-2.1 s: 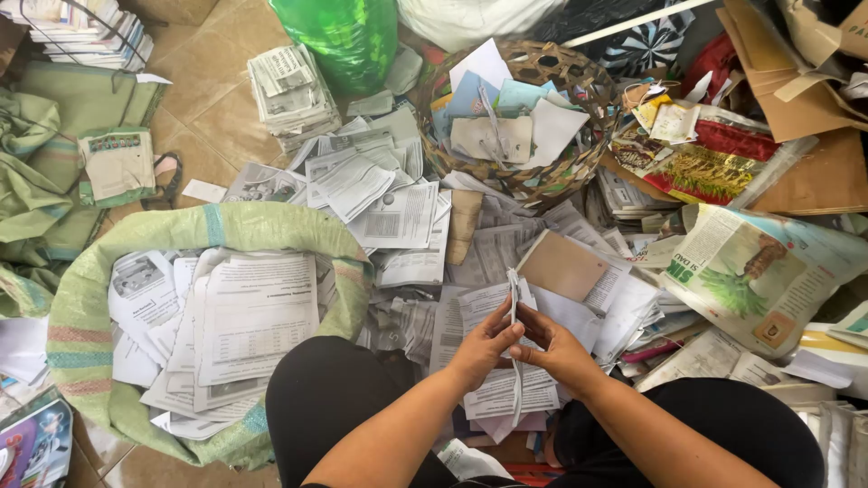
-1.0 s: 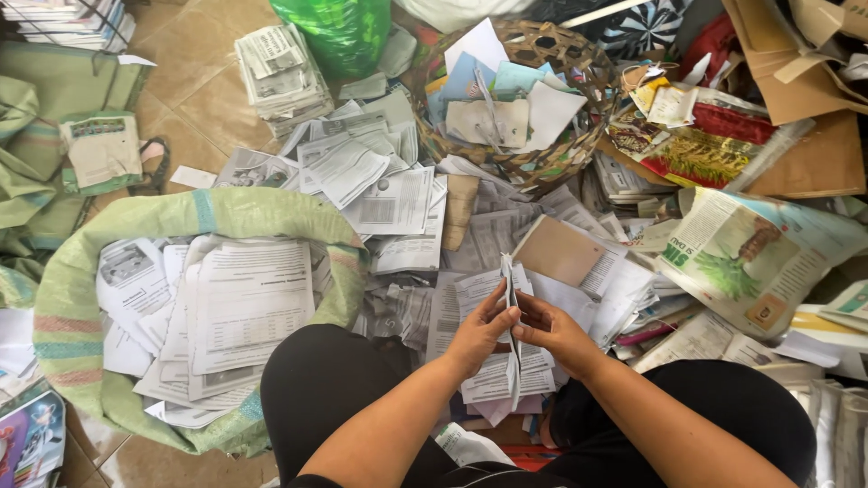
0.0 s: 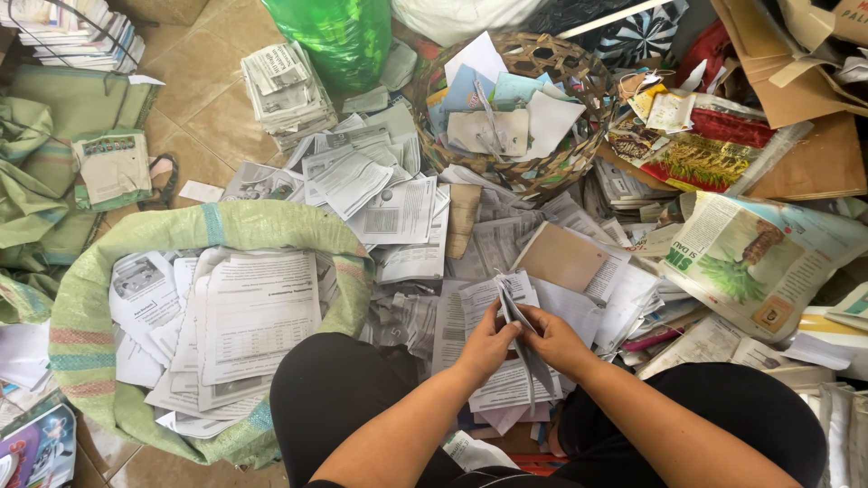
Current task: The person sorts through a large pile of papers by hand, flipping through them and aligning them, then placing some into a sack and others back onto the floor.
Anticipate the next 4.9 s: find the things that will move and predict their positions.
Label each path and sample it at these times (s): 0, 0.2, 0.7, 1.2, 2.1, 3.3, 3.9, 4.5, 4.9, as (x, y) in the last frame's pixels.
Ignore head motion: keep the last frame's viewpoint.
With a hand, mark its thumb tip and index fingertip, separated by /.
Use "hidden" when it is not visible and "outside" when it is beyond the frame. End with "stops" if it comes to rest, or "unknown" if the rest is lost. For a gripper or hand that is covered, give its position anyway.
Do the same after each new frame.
bundle of printed white pages: (521, 336) (523, 336) (523, 334) (524, 336) (524, 331) (518, 317) (521, 320) (526, 359) (528, 347)
left hand: (517, 325)/(505, 297) (516, 321)/(504, 291) (518, 321)/(506, 290) (521, 324)/(508, 290) (522, 321)/(507, 287) (496, 319)/(496, 298) (482, 315)/(491, 304) (526, 343)/(523, 329) (536, 348)/(520, 303)
right hand: (517, 328)/(507, 308) (517, 333)/(509, 305) (517, 342)/(510, 304) (522, 343)/(514, 303) (526, 338)/(520, 302) (536, 310)/(526, 309) (567, 292)/(562, 295) (521, 330)/(524, 315) (534, 331)/(523, 311)

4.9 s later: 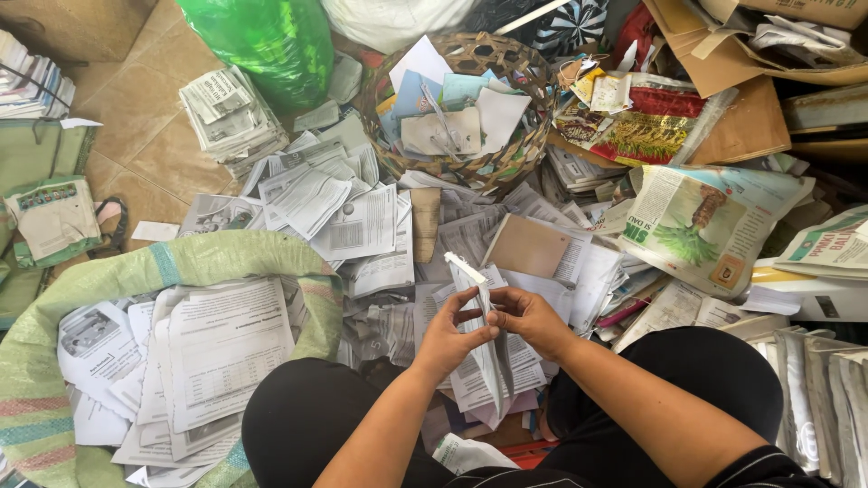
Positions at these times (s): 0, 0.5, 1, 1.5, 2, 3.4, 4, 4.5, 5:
bundle of printed white pages: (488, 332) (487, 331) (491, 335) (490, 346) (496, 339) (474, 336) (480, 295) (502, 286) (417, 262)
left hand: (495, 332)/(477, 291) (492, 335)/(476, 290) (492, 343)/(474, 290) (478, 325)/(482, 308) (482, 315)/(483, 304) (469, 310)/(456, 298) (449, 297)/(439, 288) (461, 302)/(456, 295) (382, 273)/(376, 268)
right hand: (491, 315)/(481, 297) (494, 318)/(483, 297) (492, 327)/(484, 303) (484, 318)/(485, 322) (488, 304)/(492, 314) (467, 331)/(466, 310) (502, 299)/(494, 289) (530, 271)/(529, 252) (648, 221)/(675, 212)

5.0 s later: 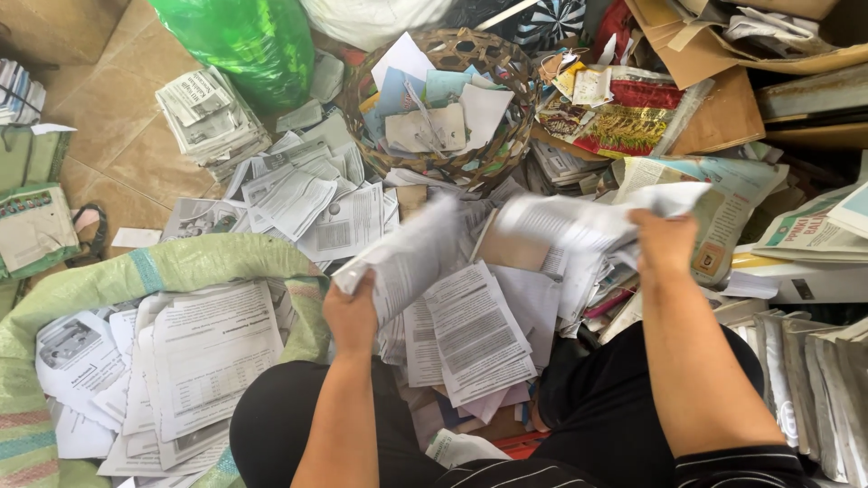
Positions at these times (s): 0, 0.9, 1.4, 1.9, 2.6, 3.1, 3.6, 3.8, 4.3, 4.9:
bundle of printed white pages: (404, 260) (467, 309) (468, 319) (473, 319) stops
left hand: (370, 272)/(363, 267) (428, 296)/(428, 287) (475, 310)/(462, 289) (454, 303)/(456, 284) (457, 305)/(458, 288) (460, 304)/(463, 290) stops
right hand: (633, 211)/(659, 200) (504, 281)/(484, 266) (474, 308)/(465, 295) (465, 317)/(461, 284) (465, 328)/(461, 287) stops

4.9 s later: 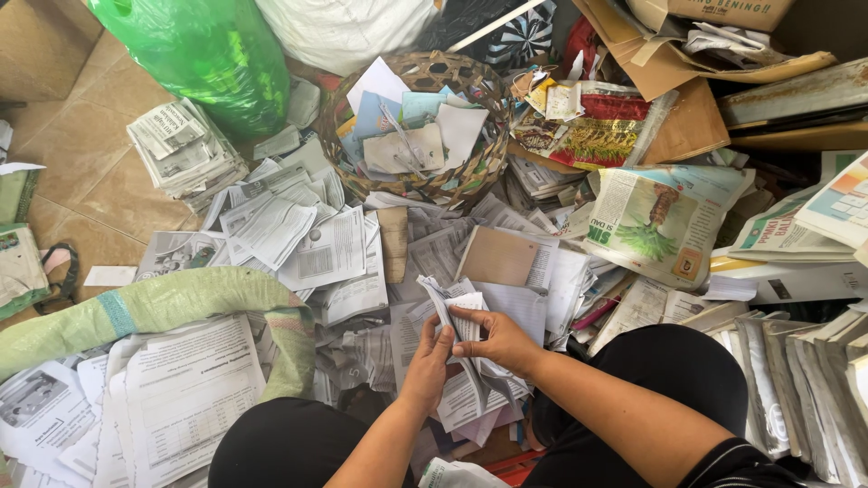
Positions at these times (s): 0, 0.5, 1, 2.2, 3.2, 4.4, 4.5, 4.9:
bundle of printed white pages: (462, 339) (463, 337) (464, 338) (476, 342) (476, 346) (352, 294) (349, 299) (449, 323)
left hand: (444, 327)/(447, 313) (444, 326)/(447, 313) (449, 328)/(447, 313) (463, 356)/(454, 323) (451, 331)/(451, 317) (317, 297)/(310, 296) (330, 296)/(323, 297) (407, 311)/(406, 308)
right hand: (454, 352)/(447, 311) (456, 350)/(447, 309) (457, 342)/(447, 311) (475, 323)/(467, 304) (468, 326)/(463, 324) (615, 214)/(618, 204) (580, 231)/(593, 206) (471, 316)/(452, 308)

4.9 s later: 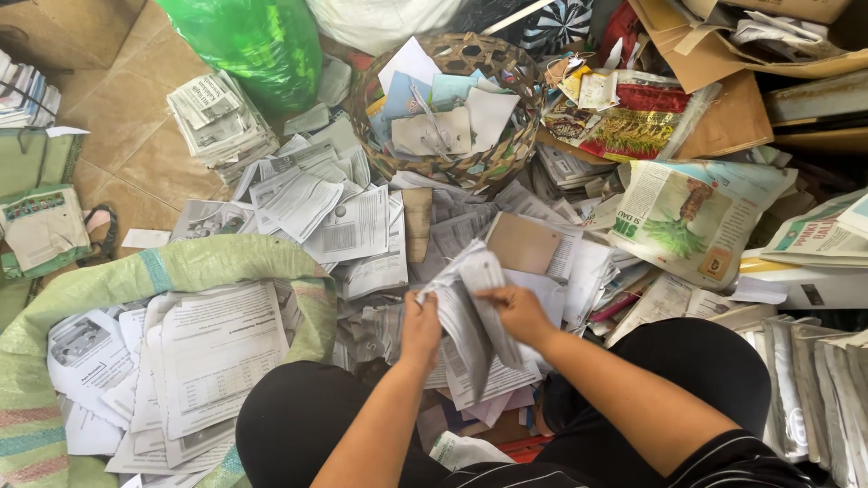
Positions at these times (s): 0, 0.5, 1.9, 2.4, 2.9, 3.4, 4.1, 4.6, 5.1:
bundle of printed white pages: (472, 309) (475, 311) (483, 322) (488, 322) (487, 330) (504, 325) (384, 259) (488, 324) (470, 321)
left hand: (431, 294)/(430, 292) (471, 309)/(464, 288) (481, 313)/(468, 285) (464, 317)/(462, 301) (470, 313)/(463, 306) (451, 311)/(449, 304) (383, 278)/(375, 278) (447, 300)/(440, 305) (451, 304)/(444, 308)
right hand: (494, 304)/(475, 295) (471, 335)/(470, 297) (483, 316)/(475, 300) (489, 315)/(491, 308) (481, 324)/(490, 317) (498, 303)/(500, 298) (595, 226)/(600, 204) (511, 273)/(497, 246) (468, 335)/(461, 306)

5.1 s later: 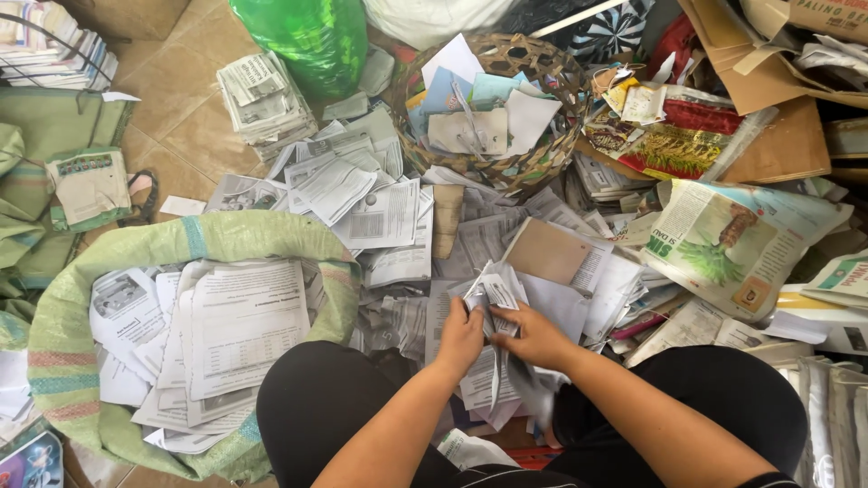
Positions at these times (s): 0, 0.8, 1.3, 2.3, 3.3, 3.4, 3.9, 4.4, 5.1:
bundle of printed white pages: (498, 325) (513, 318) (514, 321) (518, 322) (515, 317) (524, 308) (443, 264) (507, 331) (507, 321)
left hand: (479, 306)/(472, 309) (507, 311)/(498, 284) (510, 318)/(498, 285) (508, 319)/(497, 286) (471, 304)/(479, 290) (454, 297)/(462, 284) (430, 275)/(422, 268) (499, 311)/(493, 299) (505, 314)/(490, 282)
right hand: (494, 338)/(490, 309) (504, 330)/(503, 296) (508, 338)/(505, 297) (512, 337)/(507, 298) (535, 303)/(534, 304) (547, 291)/(544, 288) (628, 242)/(630, 247) (499, 320)/(502, 310) (505, 327)/(503, 311)

